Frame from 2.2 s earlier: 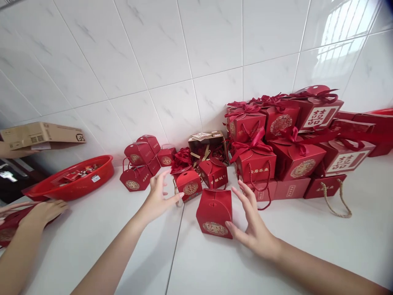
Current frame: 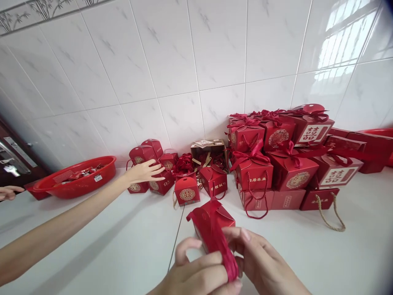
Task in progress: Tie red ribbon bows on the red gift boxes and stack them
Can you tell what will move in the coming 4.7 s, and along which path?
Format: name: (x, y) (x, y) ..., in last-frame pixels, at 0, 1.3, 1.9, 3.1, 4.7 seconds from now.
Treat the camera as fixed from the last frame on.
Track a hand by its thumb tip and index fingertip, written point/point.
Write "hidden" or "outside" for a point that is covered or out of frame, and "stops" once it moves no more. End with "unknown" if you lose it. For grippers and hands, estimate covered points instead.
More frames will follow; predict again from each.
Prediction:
red gift box with gold emblem: (214, 223) (214, 223) (219, 229) (219, 229) (222, 225)
red satin ribbon: (219, 236) (262, 222) (265, 236) (264, 237) (256, 204)
right hand: (240, 233)/(219, 241) (244, 160)/(252, 171) (230, 221)/(252, 238) (225, 219)/(246, 226) (276, 158)/(270, 182)

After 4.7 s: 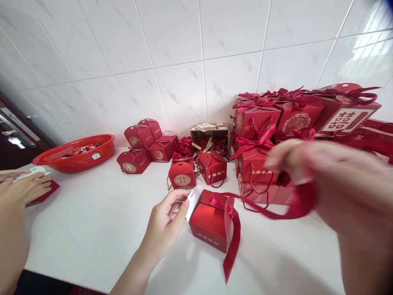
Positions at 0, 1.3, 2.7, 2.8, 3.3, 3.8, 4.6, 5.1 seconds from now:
red gift box with gold emblem: (212, 220) (230, 238) (233, 235) (237, 235) (234, 237) stops
red satin ribbon: (258, 210) (253, 268) (244, 222) (247, 222) (252, 218) (238, 213) (256, 219) (241, 156)
left hand: (190, 201)/(192, 197) (194, 214)/(195, 222) (216, 215)/(202, 229) (213, 220)/(205, 227) (209, 224)/(215, 217) (191, 196)/(191, 192) (229, 146)/(230, 146) (239, 157)/(238, 173)
right hand: (300, 150)/(282, 182) (214, 204)/(221, 218) (264, 227)/(279, 245) (264, 229)/(271, 242) (265, 242)/(255, 235) (309, 212)/(307, 220) (321, 137)/(298, 152) (242, 153)/(239, 160)

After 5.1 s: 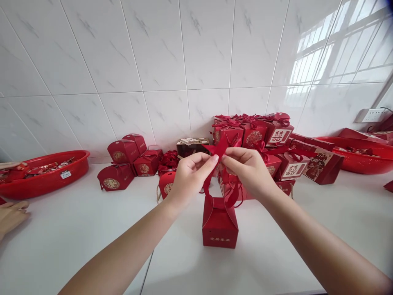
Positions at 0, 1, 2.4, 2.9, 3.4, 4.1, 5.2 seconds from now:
red gift box with gold emblem: (220, 223) (220, 223) (219, 223) (227, 231) (227, 231) (227, 239) (228, 236)
red satin ribbon: (219, 156) (215, 180) (216, 212) (223, 213) (226, 216) (226, 222) (224, 223)
left hand: (218, 155)/(219, 166) (211, 183)/(218, 186) (197, 206)/(195, 216) (219, 214)/(222, 221) (216, 222)/(230, 215) (217, 221)/(223, 224) (207, 219)/(204, 228)
right hand: (219, 154)/(219, 159) (232, 182)/(220, 177) (242, 212)/(258, 218) (232, 207)/(236, 216) (228, 221)/(228, 227) (236, 227)/(237, 231) (248, 223)/(248, 221)

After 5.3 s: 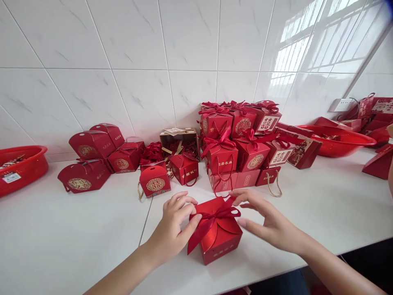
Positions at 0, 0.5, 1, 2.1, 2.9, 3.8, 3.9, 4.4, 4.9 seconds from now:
red gift box with gold emblem: (218, 231) (232, 216) (252, 132) stops
red satin ribbon: (213, 218) (226, 199) (253, 112) (259, 114) stops
red gift box with gold rope handles: (155, 179) (155, 179) (155, 179) (155, 179) (175, 204) (165, 205) stops
red satin ribbon: hidden hidden hidden hidden hidden (195, 216) (202, 223) (235, 233) (260, 228)
left hand: (196, 217)/(194, 226) (191, 217)/(185, 193) (184, 209)/(185, 201) (150, 183)/(133, 166) (153, 181)/(149, 176) (187, 240)/(198, 218) (192, 262)/(204, 233) unknown
right hand: (237, 224)/(232, 210) (237, 233)/(239, 185) (247, 133)/(273, 117) (219, 192)/(219, 175) (194, 192)/(186, 184) (203, 195)/(177, 206) (204, 193)/(181, 205) (230, 173)/(228, 170) (241, 156)/(235, 161)

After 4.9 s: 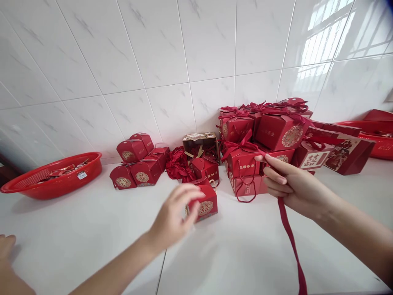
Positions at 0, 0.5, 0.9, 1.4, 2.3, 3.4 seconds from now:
red gift box with gold rope handles: (203, 199) (209, 204) (227, 232) (228, 235) (219, 229) (226, 236)
red satin ribbon: (289, 229) (284, 237) (267, 241) (271, 250) (240, 213) (254, 255)
left hand: (196, 213)/(208, 203) (203, 198)/(210, 187) (223, 225)/(229, 217) (228, 217)/(233, 219) (204, 213)/(203, 206) (201, 210)/(202, 211)
right hand: (265, 156)/(258, 161) (254, 187)/(256, 208) (235, 209)/(246, 231) (235, 214)/(247, 237) (301, 141)/(290, 143) (208, 208)/(204, 214)

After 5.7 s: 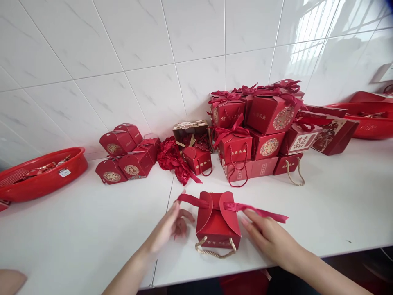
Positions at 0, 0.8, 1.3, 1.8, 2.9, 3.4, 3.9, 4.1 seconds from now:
red satin ribbon: (230, 206) (210, 210) (210, 211) (203, 161) (215, 206) (216, 207) (218, 206) (215, 209)
left hand: (182, 204)/(193, 214) (168, 143)/(177, 140) (185, 128)/(199, 128) (215, 165)/(215, 175) unknown
right hand: (244, 219)/(242, 226) (252, 141)/(248, 138) (242, 123)/(243, 126) (213, 162)/(200, 161) (302, 204)/(299, 202) (222, 222)/(218, 191) (224, 212)/(229, 188) (247, 217)/(259, 217)

